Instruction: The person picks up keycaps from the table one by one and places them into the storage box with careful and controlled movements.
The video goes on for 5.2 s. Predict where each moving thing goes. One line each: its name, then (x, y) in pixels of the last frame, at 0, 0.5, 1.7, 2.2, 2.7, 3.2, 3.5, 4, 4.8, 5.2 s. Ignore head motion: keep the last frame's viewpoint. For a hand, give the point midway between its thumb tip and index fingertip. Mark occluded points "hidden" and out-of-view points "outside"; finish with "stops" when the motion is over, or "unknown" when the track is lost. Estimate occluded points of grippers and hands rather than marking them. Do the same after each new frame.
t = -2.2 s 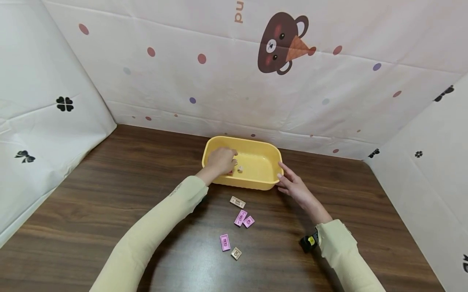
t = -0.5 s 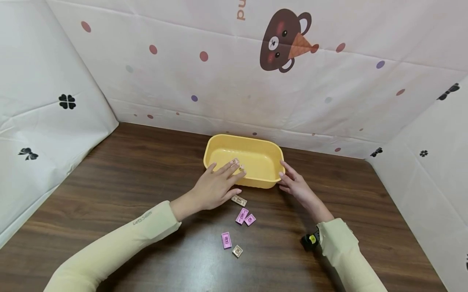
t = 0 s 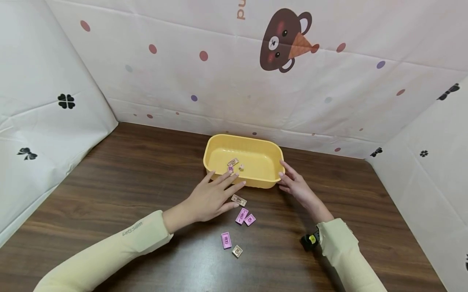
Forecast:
long pink keycap: (226, 240) (226, 240) (226, 240) (226, 240) (228, 241) (226, 244) (227, 244) (228, 240) (231, 227) (232, 220)
left hand: (243, 195) (241, 205) (241, 224) (236, 233) (231, 239) (224, 247) (223, 248) (225, 245) (228, 238) (229, 231)

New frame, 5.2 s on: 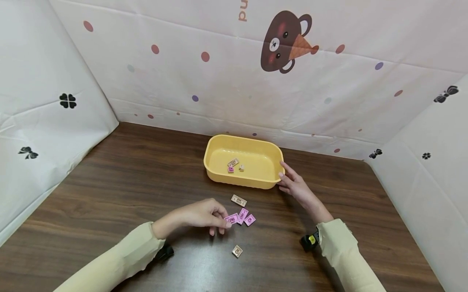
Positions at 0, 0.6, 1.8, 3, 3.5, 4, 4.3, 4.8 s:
long pink keycap: (232, 220) (235, 207) (237, 174) (241, 158) (244, 158) (247, 163) (247, 171) (247, 173)
left hand: (229, 231) (233, 217) (235, 185) (240, 165) (243, 165) (243, 171) stops

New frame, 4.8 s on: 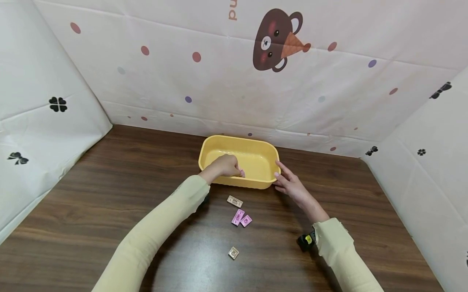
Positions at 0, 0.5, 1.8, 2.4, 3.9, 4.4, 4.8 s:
left hand: (238, 175) (239, 172) (250, 175) (248, 188) (250, 223) (252, 236) (249, 247)

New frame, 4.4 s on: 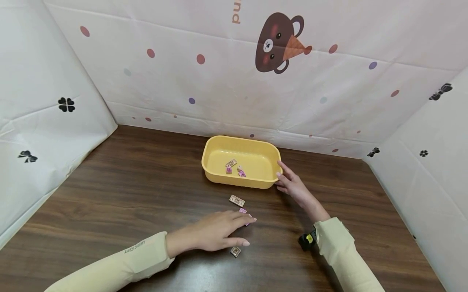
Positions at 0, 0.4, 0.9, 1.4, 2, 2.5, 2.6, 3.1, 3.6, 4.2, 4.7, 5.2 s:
small beige keycap: (235, 251) (235, 251) (235, 254) (235, 255) (236, 256) (237, 253) (238, 252) (239, 247) (242, 239) (246, 221) (245, 206) (246, 194)
left hand: (254, 234) (251, 244) (243, 255) (238, 261) (238, 263) (240, 260) (241, 259) (241, 253) (245, 246) (249, 225) (248, 210) (250, 197)

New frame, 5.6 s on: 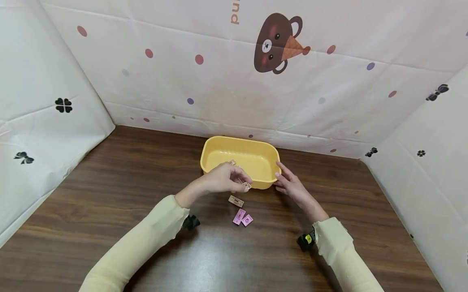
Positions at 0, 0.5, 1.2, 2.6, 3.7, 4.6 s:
small beige keycap: (247, 186) (248, 175) (245, 162) (250, 162) hidden hidden
left hand: (251, 188) (252, 176) (249, 163) (254, 163) (252, 165) (254, 160)

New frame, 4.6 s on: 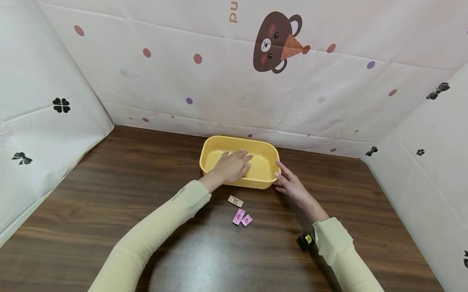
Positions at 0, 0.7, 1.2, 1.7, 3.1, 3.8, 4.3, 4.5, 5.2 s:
left hand: (253, 161) (252, 168) (251, 175) (251, 188) (252, 205) (249, 207) (246, 212) (244, 214) (239, 222)

